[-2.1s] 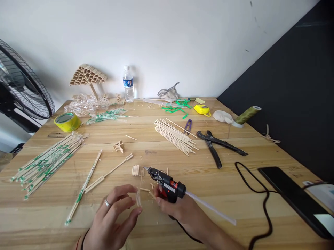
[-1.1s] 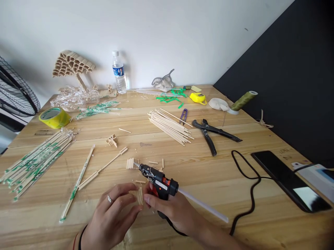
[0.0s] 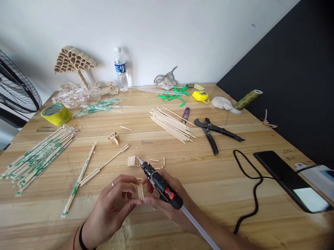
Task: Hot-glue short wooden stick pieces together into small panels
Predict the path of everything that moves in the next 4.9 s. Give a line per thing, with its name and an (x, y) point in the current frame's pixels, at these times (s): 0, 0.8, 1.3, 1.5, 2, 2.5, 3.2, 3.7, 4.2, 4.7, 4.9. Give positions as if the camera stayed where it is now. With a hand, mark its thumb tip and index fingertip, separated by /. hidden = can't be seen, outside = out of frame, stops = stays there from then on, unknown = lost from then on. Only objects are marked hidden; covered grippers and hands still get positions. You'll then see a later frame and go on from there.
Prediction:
black hot glue gun: (162, 186) (158, 189) (167, 176) (163, 177) (164, 181) (163, 182) (163, 179) (163, 177) (163, 182) (165, 176) (162, 179)
small panel of glued wooden sticks: (140, 192) (141, 193) (137, 184) (134, 180) (129, 176) (129, 176) (129, 176) (129, 176) (129, 176) (131, 176) (133, 180)
left hand: (138, 197)/(136, 197) (138, 194)/(140, 197) (135, 189)/(134, 185) (132, 184)/(130, 179) (126, 179)/(124, 174) (126, 180)/(124, 175) (126, 180)/(124, 176) (126, 180)/(123, 176) (126, 180)/(124, 176) (129, 181)/(126, 178) (131, 186)/(129, 182)
right hand: (143, 200)/(146, 186) (142, 199)/(145, 186) (152, 178)/(156, 188) (151, 183)/(154, 195) (150, 188)/(158, 195) (149, 191)/(158, 196) (150, 186)/(157, 194) (150, 183)/(158, 191) (149, 188)/(156, 196) (155, 182)/(156, 175) (153, 187)/(151, 177)

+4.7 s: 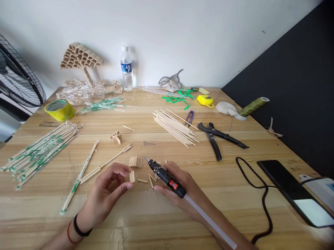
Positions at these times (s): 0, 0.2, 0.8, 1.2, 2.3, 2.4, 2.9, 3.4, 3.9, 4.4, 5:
black hot glue gun: (167, 178) (163, 182) (157, 184) (158, 177) (163, 175) (160, 179) outside (149, 210) (167, 180) stops
small panel of glued wooden sticks: (132, 177) (134, 181) (138, 189) (141, 192) (139, 191) (136, 188) (93, 151) (106, 157) (140, 196) stops
short wooden stick piece: (151, 182) (151, 182) (151, 182) (151, 182) (151, 182) (151, 182) (150, 186) (150, 191) (149, 196) (146, 198) (146, 196)
left hand: (131, 182)/(128, 178) (132, 187)/(130, 183) (136, 195)/(136, 191) (136, 196)/(136, 197) (134, 195)/(135, 198) (131, 192)/(132, 194) (101, 150)/(88, 151) (110, 163)/(100, 161) (137, 202)/(135, 203) (139, 206)/(138, 206) (138, 205)/(138, 206)
right hand: (156, 184)/(158, 177) (154, 190)/(152, 179) (152, 186)/(150, 184) (158, 179)/(157, 179) (160, 178)/(162, 177) (157, 183)/(159, 181) outside (160, 219)/(150, 216) (149, 194)/(155, 196) (147, 195)/(154, 195) (146, 192)/(152, 198)

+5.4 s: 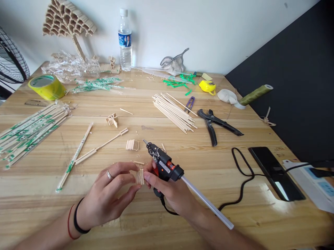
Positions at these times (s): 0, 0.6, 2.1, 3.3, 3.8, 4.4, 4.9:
black hot glue gun: (164, 163) (169, 168) (160, 179) (148, 179) (146, 179) (158, 156) (152, 151)
small panel of glued wooden sticks: (140, 177) (139, 173) (141, 178) (139, 182) (137, 182) stops
left hand: (135, 183)/(137, 184) (135, 179)/(134, 178) (138, 182)/(136, 181) (137, 181)/(137, 185) (136, 179)/(132, 186) (135, 185)/(143, 180) (137, 188)/(142, 181)
right hand: (142, 172)/(149, 175) (144, 179)/(145, 163) (144, 185)/(148, 172) (155, 187)/(149, 180) (153, 186)/(148, 179) (151, 164)/(157, 164) (145, 159)/(146, 149)

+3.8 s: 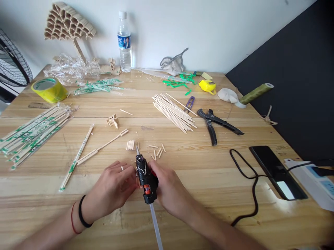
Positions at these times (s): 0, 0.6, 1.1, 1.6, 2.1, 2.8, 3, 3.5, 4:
black hot glue gun: (146, 178) (158, 156) (151, 151) (193, 144) (211, 140) (199, 151) (196, 153) (221, 149) (214, 160)
small panel of glued wooden sticks: (138, 182) (138, 182) (137, 184) (139, 184) (180, 178) (188, 168) (187, 168) (182, 160) (176, 153)
left hand: (136, 179)/(132, 185) (135, 185)/(143, 179) (137, 187)/(142, 181) (136, 188)/(143, 184) (175, 181)/(181, 174) (186, 170)/(191, 167) (185, 169)/(189, 168) (183, 166)/(181, 158) (185, 158)/(176, 150)
right hand: (153, 186)/(148, 179) (151, 164)/(157, 164) (145, 160)/(145, 150) (181, 151)/(183, 160) (199, 147)/(198, 150) (190, 164)/(199, 158) (188, 164)/(196, 159) (208, 151)/(200, 154) (204, 165)/(199, 170)

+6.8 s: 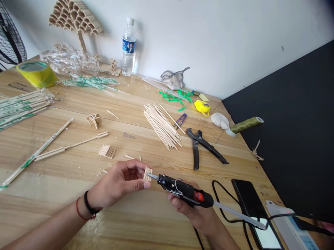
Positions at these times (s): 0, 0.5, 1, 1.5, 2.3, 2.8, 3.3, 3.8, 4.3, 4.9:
right hand: (170, 198)/(171, 205) (173, 190)/(170, 195) (169, 189)/(170, 197) (168, 190)/(167, 195) (167, 194)/(170, 202) (168, 199)/(169, 206) (168, 201)/(168, 207) unknown

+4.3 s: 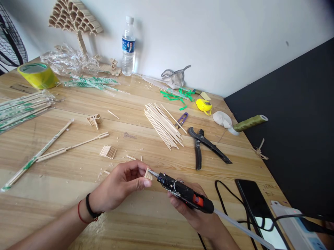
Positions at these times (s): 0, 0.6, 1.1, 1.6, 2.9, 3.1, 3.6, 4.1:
black hot glue gun: (185, 194) (184, 193) (184, 192) (184, 191) (183, 191) (183, 192) (221, 179) (219, 179)
small panel of glued wooden sticks: (149, 174) (149, 174) (149, 173) (149, 173) (151, 175) (151, 176) (153, 181) (152, 180)
left hand: (154, 181)/(152, 178) (154, 181)/(152, 177) (155, 181)/(152, 176) (154, 180)/(151, 177) (157, 183)/(152, 178) (157, 185)/(152, 177) (157, 193)/(156, 177) (157, 191)/(157, 175)
right hand: (167, 196)/(168, 201) (167, 194)/(169, 200) (166, 193)/(169, 199) (166, 193)/(169, 199) (165, 192)/(170, 200) (165, 193)/(169, 200) (203, 178)/(192, 179) (202, 176)/(191, 181)

